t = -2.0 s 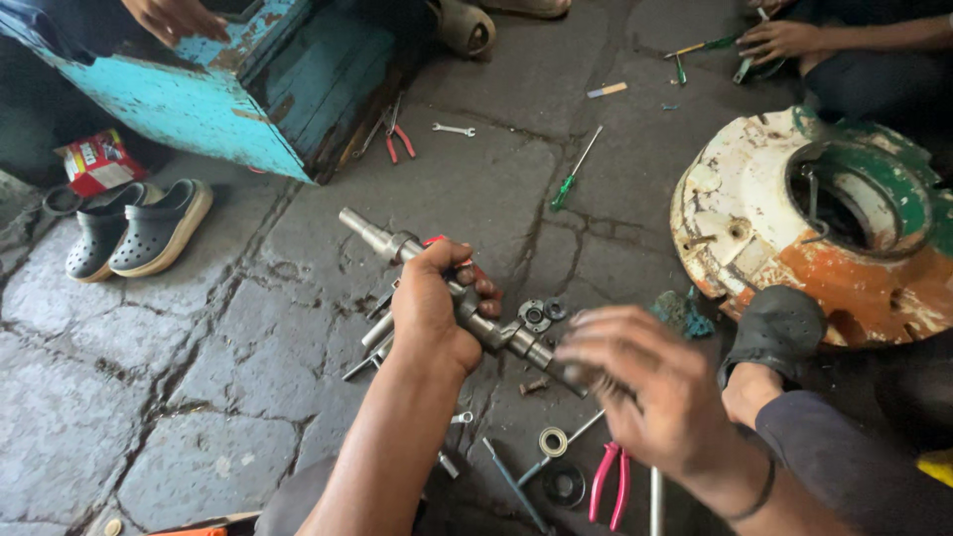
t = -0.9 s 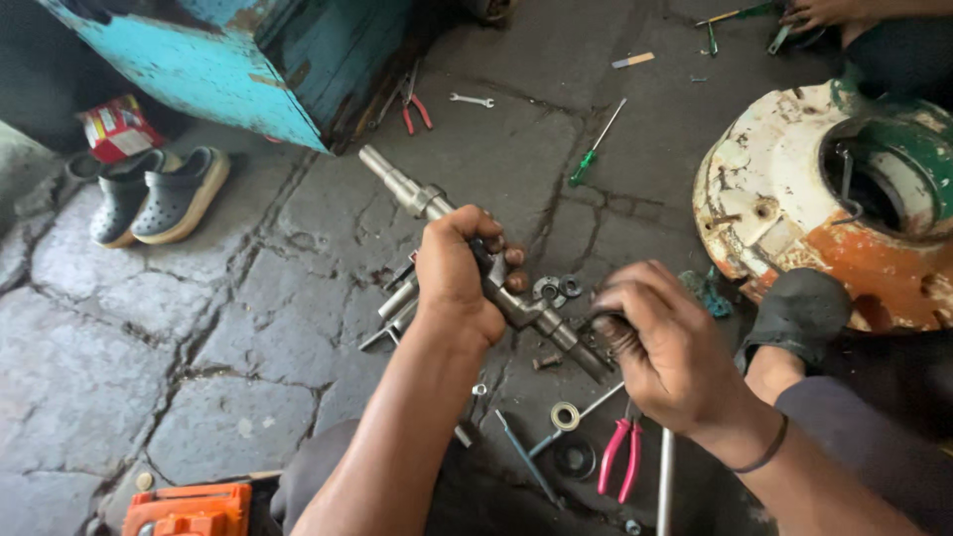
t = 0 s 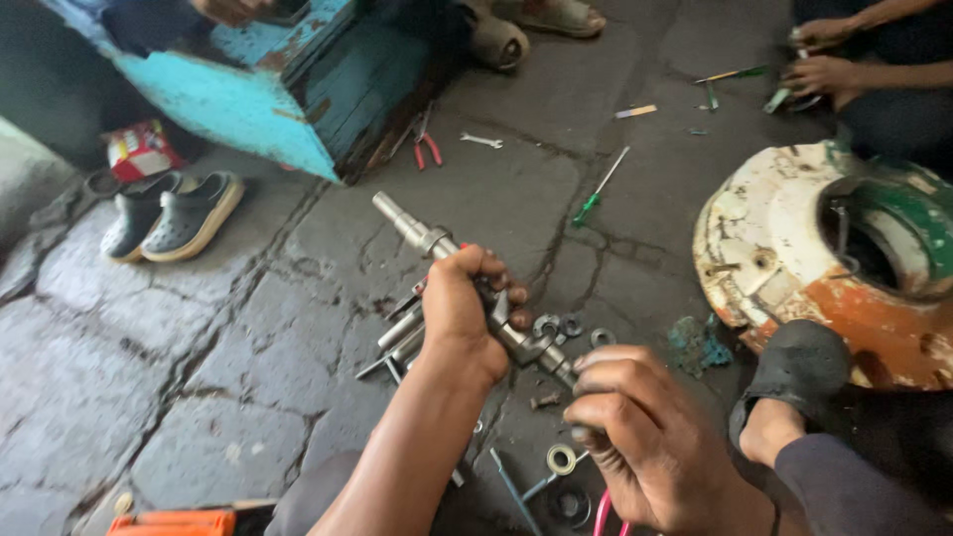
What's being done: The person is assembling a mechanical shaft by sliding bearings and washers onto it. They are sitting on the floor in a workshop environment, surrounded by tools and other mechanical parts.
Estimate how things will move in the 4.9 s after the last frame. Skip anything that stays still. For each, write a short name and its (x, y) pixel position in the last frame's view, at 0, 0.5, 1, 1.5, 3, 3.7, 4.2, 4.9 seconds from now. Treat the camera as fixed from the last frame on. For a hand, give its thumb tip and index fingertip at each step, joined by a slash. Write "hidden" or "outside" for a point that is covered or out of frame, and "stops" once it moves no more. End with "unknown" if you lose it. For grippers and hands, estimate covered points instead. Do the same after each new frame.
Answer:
steel camshaft: (496, 305) (491, 301) (486, 301) (481, 301) stops
dark piece of sandpaper: (593, 424) (656, 317) (650, 332) (638, 338) (612, 381) (614, 378) (630, 359) (647, 346)
left hand: (495, 254)/(485, 257) (485, 259)/(479, 249) (481, 259)/(475, 252) (476, 258)/(469, 256) (469, 259)/(461, 262) stops
right hand: (563, 408)/(576, 395) (675, 310)/(658, 305) (652, 327)/(642, 312) (654, 322)/(631, 314) (597, 395)/(579, 369) (598, 380)/(583, 365) (623, 361)/(596, 355) (630, 344)/(617, 332)

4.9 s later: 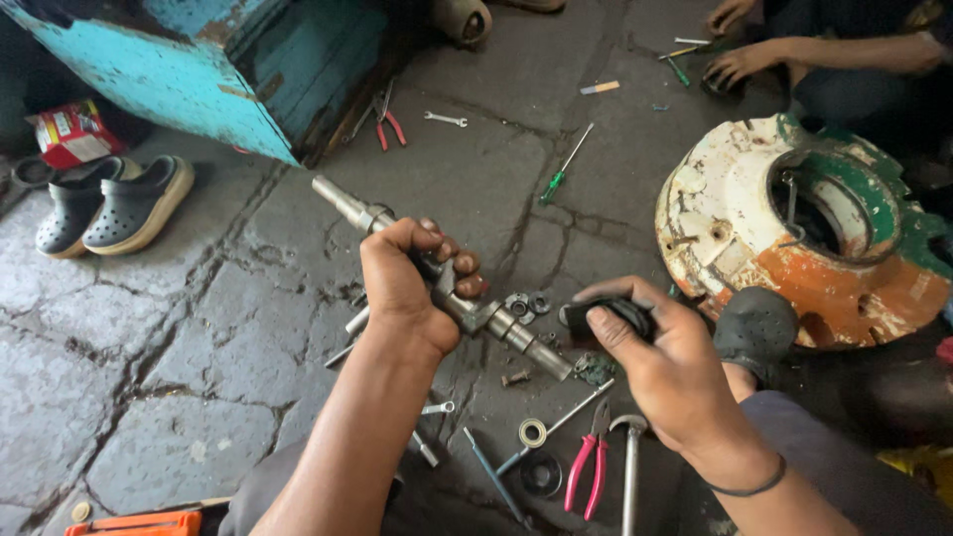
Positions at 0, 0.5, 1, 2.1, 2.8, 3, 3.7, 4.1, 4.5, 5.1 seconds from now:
steel camshaft: (442, 280) (443, 276) (495, 274) (516, 273) (506, 264) (510, 266) (505, 249) (472, 244) (451, 250) (423, 252)
dark piece of sandpaper: (608, 319) (692, 312) (932, 366) (845, 366) (777, 355) (741, 341) (678, 294) (607, 287) (576, 290) (623, 287)
left hand: (430, 235)/(425, 237) (429, 227)/(429, 230) (491, 232)/(485, 240) (515, 228)/(510, 235) (505, 217)/(500, 231) (509, 220)/(503, 233) (489, 203)/(486, 216) (470, 194)/(463, 208) (439, 184)/(444, 211) (410, 188)/(411, 228)
right hand: (591, 317)/(579, 306) (657, 314)/(655, 305) (887, 406)/(902, 392) (823, 404)/(834, 395) (751, 380)/(759, 372) (728, 362)/(712, 341) (663, 317)/(650, 296) (589, 341)/(593, 304) (568, 321)/(572, 301) (634, 251)/(619, 264)

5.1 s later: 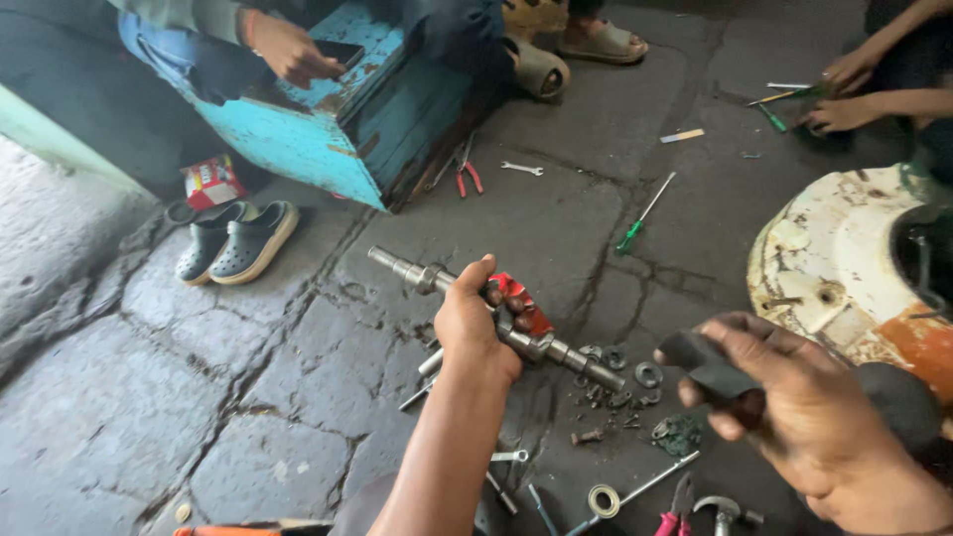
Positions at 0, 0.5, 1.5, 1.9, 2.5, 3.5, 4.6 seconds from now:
steel camshaft: (496, 317) (513, 316) (534, 317) (528, 305) (542, 309) (504, 302) (491, 300)
dark piece of sandpaper: (710, 368) (732, 375) (734, 359) (667, 408) (645, 395) (634, 393) (650, 371)
left hand: (487, 255)/(486, 293) (497, 252)/(497, 285) (518, 251)/(517, 284) (507, 240)/(517, 249) (515, 237)/(535, 264) (515, 243)/(514, 270) (516, 247)/(515, 273)
right hand: (723, 331)/(705, 342) (766, 305)/(709, 340) (705, 356)/(698, 364) (664, 391)/(644, 389) (618, 405)/(627, 365) (613, 378)/(618, 373) (628, 364)/(638, 347)

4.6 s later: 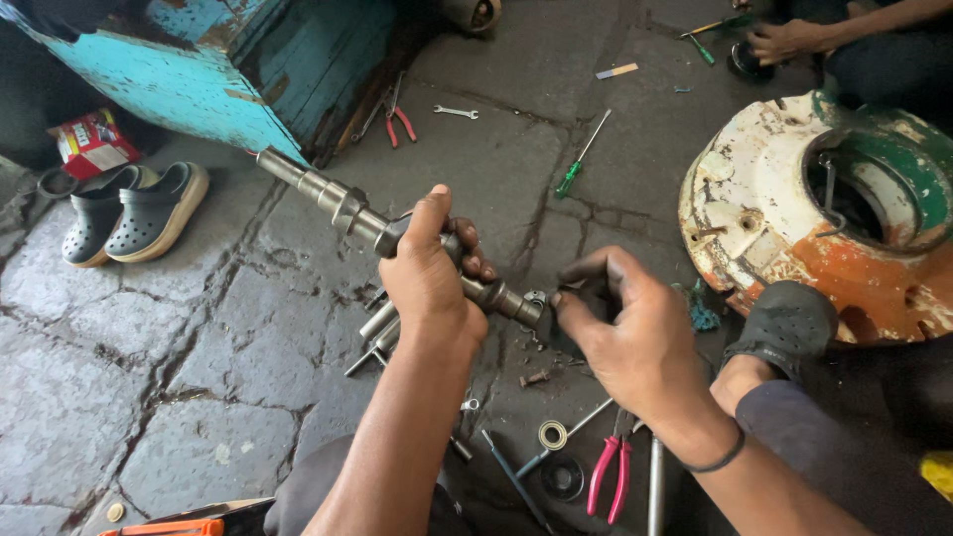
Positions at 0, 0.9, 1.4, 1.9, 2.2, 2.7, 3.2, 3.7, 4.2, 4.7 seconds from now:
dark piece of sandpaper: (584, 310) (575, 328) (630, 280) (592, 308) (571, 325) (577, 328) (573, 321) (574, 305) (617, 285) (584, 304)
left hand: (440, 190)/(442, 219) (442, 188)/(444, 214) (443, 186)/(448, 216) (436, 188)/(443, 216) (435, 192)/(444, 214) (428, 193)/(439, 211) (419, 189)/(435, 213) (411, 191)/(419, 219) (411, 190)/(425, 221) (419, 189)/(424, 221)
right hand: (562, 305)/(572, 287) (547, 318)/(552, 309) (625, 253)/(626, 246) (591, 298)/(583, 278) (558, 317)/(570, 286) (551, 308)/(558, 286) (544, 308)/(556, 292) (545, 305)/(555, 292) (599, 260)/(604, 252) (561, 314)/(567, 293)

